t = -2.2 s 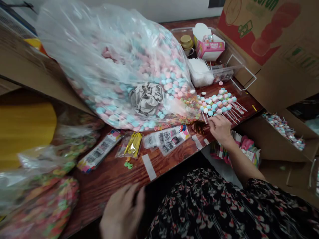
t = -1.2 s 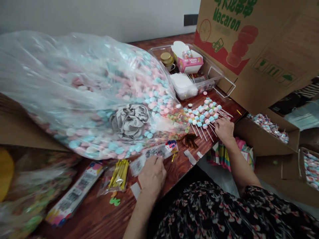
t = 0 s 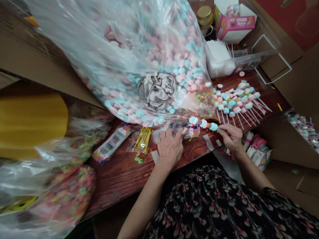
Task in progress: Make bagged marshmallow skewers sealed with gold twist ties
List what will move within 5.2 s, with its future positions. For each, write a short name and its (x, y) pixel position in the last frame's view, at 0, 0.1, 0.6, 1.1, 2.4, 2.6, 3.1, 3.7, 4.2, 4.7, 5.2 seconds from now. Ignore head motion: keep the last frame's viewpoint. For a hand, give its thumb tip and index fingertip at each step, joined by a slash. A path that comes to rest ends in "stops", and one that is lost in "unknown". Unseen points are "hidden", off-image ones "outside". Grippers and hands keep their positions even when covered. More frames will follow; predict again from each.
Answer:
pastel marshmallow skewer: (204, 124) (205, 124) (204, 126) (199, 122) (195, 134) (198, 135) (195, 134) (188, 135) (189, 132) (190, 136) (186, 138)
clear printed candy sleeve: (179, 131) (179, 131) (184, 136) (181, 134) (176, 137) (177, 137) (179, 136) (177, 140) (181, 139) (185, 141) (183, 141)
left hand: (180, 137)/(181, 129) (180, 136)/(182, 127) (180, 133)/(181, 135) (176, 137)/(178, 136) (172, 137)/(172, 140) (171, 137)/(170, 140) (173, 138)/(172, 141) (185, 146)/(184, 137) (191, 147)/(187, 138) (197, 151)/(192, 142) (195, 150)/(191, 142)
right hand: (218, 130)/(216, 129) (218, 130)/(216, 130) (216, 133)/(215, 132) (205, 138)/(204, 139) (213, 139)/(210, 139) (216, 137)/(213, 138) (212, 135)/(210, 137) (206, 132)/(202, 131) (208, 120)/(206, 123) (205, 123)/(204, 126) (199, 133)/(200, 135)

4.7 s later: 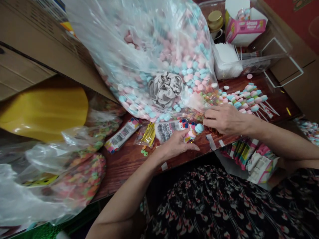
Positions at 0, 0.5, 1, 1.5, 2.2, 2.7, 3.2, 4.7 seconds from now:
pastel marshmallow skewer: (193, 133) (189, 135) (190, 138) (186, 141) (183, 140) (180, 140) (170, 160) hidden
clear printed candy sleeve: (188, 137) (186, 137) (188, 139) (185, 142) (181, 141) (179, 141) (170, 160) hidden
left hand: (199, 148)/(195, 139) (198, 146)/(194, 139) (198, 147)/(198, 135) (192, 149)/(191, 146) (186, 146)/(184, 143) (191, 148)/(187, 143) (176, 146)/(178, 150) (175, 165)/(178, 164)
right hand: (208, 122)/(207, 124) (202, 131)/(203, 133) (202, 135)/(201, 136) (191, 142)/(192, 142) (196, 136)/(193, 136) (188, 134)/(191, 135) (182, 138)/(183, 140) (182, 158)/(183, 159)

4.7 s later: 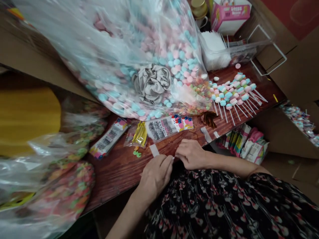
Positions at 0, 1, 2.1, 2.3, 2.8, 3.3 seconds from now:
pastel marshmallow skewer: hidden (168, 159) (174, 148) (176, 149) (176, 148) (172, 174)
clear printed candy sleeve: hidden (168, 159) (174, 148) (176, 149) (176, 148) (172, 174)
gold twist tie: hidden (201, 129) (176, 136) (178, 136) (181, 136) (185, 164)
left hand: (171, 162)/(173, 161) (172, 144)/(172, 144) (175, 139)/(177, 144) (178, 140)/(180, 144) (180, 143)/(181, 151) (187, 168)/(184, 170)
right hand: (177, 155)/(179, 156) (204, 128)/(203, 132) (180, 140)/(181, 143) (180, 139)/(181, 143) (181, 144)/(184, 146) (192, 166)/(187, 166)

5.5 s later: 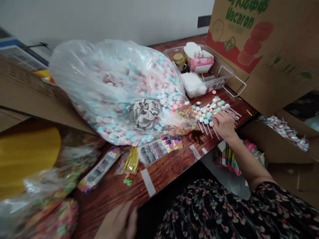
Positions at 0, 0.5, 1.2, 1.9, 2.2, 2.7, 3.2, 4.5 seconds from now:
pastel marshmallow skewer: hidden hidden (202, 112) (187, 142) (183, 143) (181, 144) (178, 147) (171, 147)
clear printed candy sleeve: (159, 149) (159, 149) (159, 149) (164, 147) (165, 148) (167, 148) stops
left hand: (143, 195)/(146, 186) (161, 155)/(165, 150) (161, 151)/(163, 152) (160, 151)/(160, 153) (161, 150)/(158, 154) (162, 151)/(158, 155) (161, 152)/(158, 156) (168, 155)/(165, 147)
right hand: (212, 117)/(211, 118) (200, 123)/(201, 123) (208, 125)/(208, 127) (199, 146)/(200, 148) (199, 143)/(199, 146) (197, 141)/(196, 143) (195, 143)/(195, 144) (184, 141)/(183, 143)

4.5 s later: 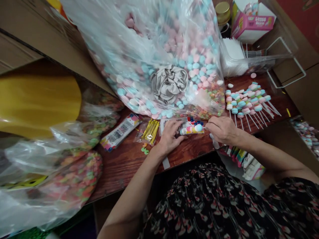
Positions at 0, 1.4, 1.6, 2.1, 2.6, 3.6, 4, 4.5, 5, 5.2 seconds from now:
pastel marshmallow skewer: (192, 129) (196, 137) (195, 140) (191, 139) (193, 157) (185, 153) (183, 151) (182, 151) (184, 152) (186, 150)
clear printed candy sleeve: (185, 131) (195, 137) (196, 140) (192, 139) (194, 157) (186, 153) (183, 152) (182, 152) (184, 152) (187, 150)
gold twist tie: hidden hidden hidden hidden hidden hidden hidden (215, 117) (186, 135) (190, 133)
left hand: (186, 136)/(185, 126) (193, 142)/(194, 142) (199, 144)/(200, 135) (190, 137)/(189, 136) (188, 144)/(189, 142) (196, 156)/(193, 159) (188, 140)/(188, 141) (188, 140)/(189, 141) (189, 137)/(192, 136) (191, 137)/(194, 137)
right hand: (210, 128)/(207, 129) (208, 137)/(206, 139) (203, 136)/(200, 139) (194, 136)/(197, 134) (187, 139)/(187, 140) (194, 149)/(196, 150) (207, 117)/(209, 120) (216, 117)/(214, 119) (193, 137)/(182, 135) (194, 136)/(186, 132)

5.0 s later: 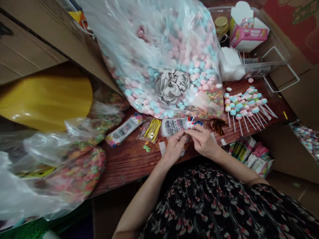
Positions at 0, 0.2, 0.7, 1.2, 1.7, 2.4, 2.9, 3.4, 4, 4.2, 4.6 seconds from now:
pastel marshmallow skewer: (183, 149) (186, 147) (188, 145) (183, 162) (178, 171) (172, 139) (139, 183) hidden hidden hidden hidden
clear printed candy sleeve: (183, 149) (186, 147) (188, 145) (183, 162) (178, 171) (170, 137) (139, 184) hidden hidden hidden hidden
gold twist tie: (186, 133) (189, 132) (190, 133) (191, 149) (192, 168) (180, 154) (141, 176) hidden hidden hidden hidden
pastel marshmallow skewer: (227, 102) (227, 102) (227, 102) (227, 102) (227, 102) (227, 102) (227, 102) (227, 102) (226, 103) (231, 101) (233, 106)
left hand: (188, 135)/(192, 135) (190, 136)/(193, 136) (190, 136)/(191, 136) (196, 156)/(194, 159) (195, 178)/(198, 176) (181, 139)/(183, 134) (144, 190)/(139, 180) (167, 159)/(167, 155) (182, 133)/(185, 127) (180, 132)/(183, 129) (179, 131)/(183, 130)
right hand: (192, 135)/(182, 133) (193, 134)/(186, 130) (194, 136)/(189, 138) (198, 153)/(198, 154) (196, 169)/(196, 164) (181, 144)/(185, 148) (153, 175)/(150, 170) (231, 117)/(233, 118) (231, 115)/(230, 117) (235, 115)/(232, 118) (239, 122)/(237, 123)

